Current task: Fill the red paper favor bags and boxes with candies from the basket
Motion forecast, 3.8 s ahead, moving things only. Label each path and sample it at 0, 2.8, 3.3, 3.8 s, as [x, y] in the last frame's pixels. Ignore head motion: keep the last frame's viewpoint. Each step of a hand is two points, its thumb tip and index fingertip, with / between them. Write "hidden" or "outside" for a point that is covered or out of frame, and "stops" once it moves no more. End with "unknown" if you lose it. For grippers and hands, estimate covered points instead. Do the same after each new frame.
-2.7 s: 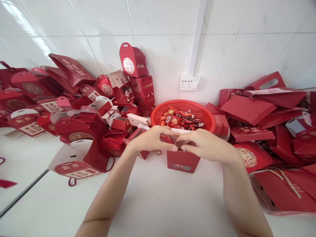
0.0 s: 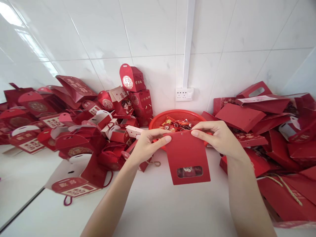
red paper favor bag with window: [240, 117] [240, 117] [239, 117] [248, 104]

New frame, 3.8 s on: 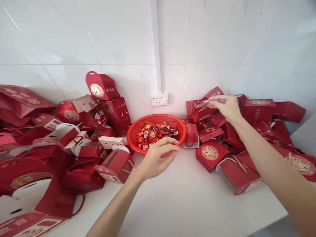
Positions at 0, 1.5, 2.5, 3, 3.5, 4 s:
red paper favor bag with window: [206, 105] [157, 173] [156, 178] stops
bunch of red and gold candy packets: hidden hidden hidden [163, 132] [162, 126] [165, 124]
left hand: [175, 151]/[181, 153] [149, 155]/[155, 149] [155, 149]/[158, 136] [158, 134]/[157, 134] [158, 123]/[158, 126] [165, 129]/[163, 132]
right hand: [207, 103]/[208, 101] [161, 128]/[161, 130] [162, 142]/[164, 142] [163, 134]/[163, 134] [160, 125]/[162, 126] [165, 120]/[166, 121]

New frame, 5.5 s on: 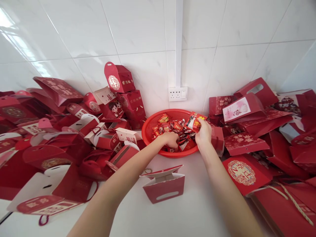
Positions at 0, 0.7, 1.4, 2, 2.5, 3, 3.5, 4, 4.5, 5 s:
bunch of red and gold candy packets: [196, 122] [195, 123] [189, 123] [193, 122] [198, 122] stops
left hand: [176, 150]/[177, 146] [176, 125]/[178, 122] [173, 124]/[182, 118] [179, 119]/[179, 115] [175, 129]/[182, 124] [176, 128]/[172, 129] [174, 123]/[174, 122] [179, 141]/[180, 141] [173, 131]/[176, 132] [178, 131]/[178, 131]
right hand: [198, 118]/[200, 120] [196, 119]/[199, 120] [183, 123]/[190, 118] [189, 119]/[193, 116] [194, 119]/[199, 117] [196, 119]/[201, 118] [195, 119]/[200, 117] [195, 119]/[200, 117] stops

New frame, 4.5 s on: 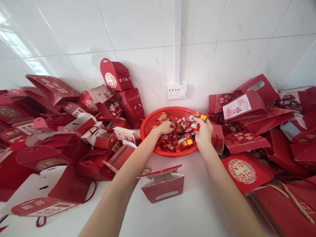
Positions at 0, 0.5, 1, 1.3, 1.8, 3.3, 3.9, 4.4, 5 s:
red paper favor bag with window: [163, 186] [163, 186] [163, 186] [163, 186] [166, 185] [164, 173] [167, 172] stops
bunch of red and gold candy packets: [197, 121] [196, 121] [191, 116] [192, 119] [215, 116] [186, 134] [170, 143] [171, 142] [161, 156]
left hand: [173, 129]/[176, 131] [177, 129]/[177, 130] [176, 118]/[177, 117] [171, 127]/[172, 126] [157, 180]/[166, 184] [153, 165]/[159, 163] [156, 172]/[163, 155] [157, 172]/[163, 155] [157, 173]/[162, 158]
right hand: [194, 118]/[198, 116] [193, 118]/[197, 116] [193, 110]/[194, 108] [190, 114]/[191, 109] [210, 113]/[217, 106] [181, 133]/[181, 123] [162, 146]/[163, 136] [158, 143]/[163, 138] [161, 157]/[156, 152]

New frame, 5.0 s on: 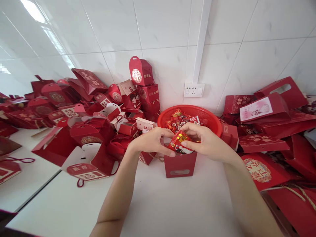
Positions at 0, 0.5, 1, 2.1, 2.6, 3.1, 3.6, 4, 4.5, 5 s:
red paper favor bag with window: [180, 161] [181, 161] [181, 160] [177, 138] [187, 139] [188, 139] [188, 141] [191, 139] [193, 143] [196, 149]
bunch of red and gold candy packets: [183, 142] [183, 150] hidden [176, 156] [189, 156] [189, 156] [191, 158] [193, 156] [195, 158] [199, 162]
left hand: [177, 156]/[180, 146] [176, 159]/[183, 143] [177, 155]/[183, 143] [164, 112]/[166, 111] [175, 116]/[169, 100] [179, 122]/[173, 106] [180, 124]/[176, 108] [182, 122]/[178, 110] [182, 122]/[179, 110] [180, 126]/[182, 124]
right hand: [182, 143]/[178, 138] [185, 152]/[177, 151] [182, 150]/[177, 153] [194, 128]/[189, 112] [196, 123]/[195, 123] [198, 123]/[193, 121] [197, 124]/[192, 119] [201, 120]/[197, 117] [199, 122]/[198, 120] [197, 122]/[197, 119]

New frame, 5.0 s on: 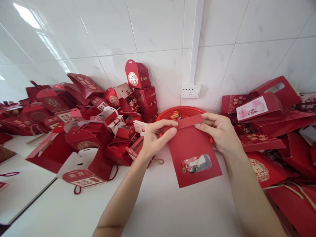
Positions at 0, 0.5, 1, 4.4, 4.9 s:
left hand: [177, 128]/[178, 126] [180, 129]/[180, 120] [177, 129]/[177, 133] unknown
right hand: [193, 124]/[193, 121] [197, 123]/[195, 124] [205, 120]/[204, 122] outside outside

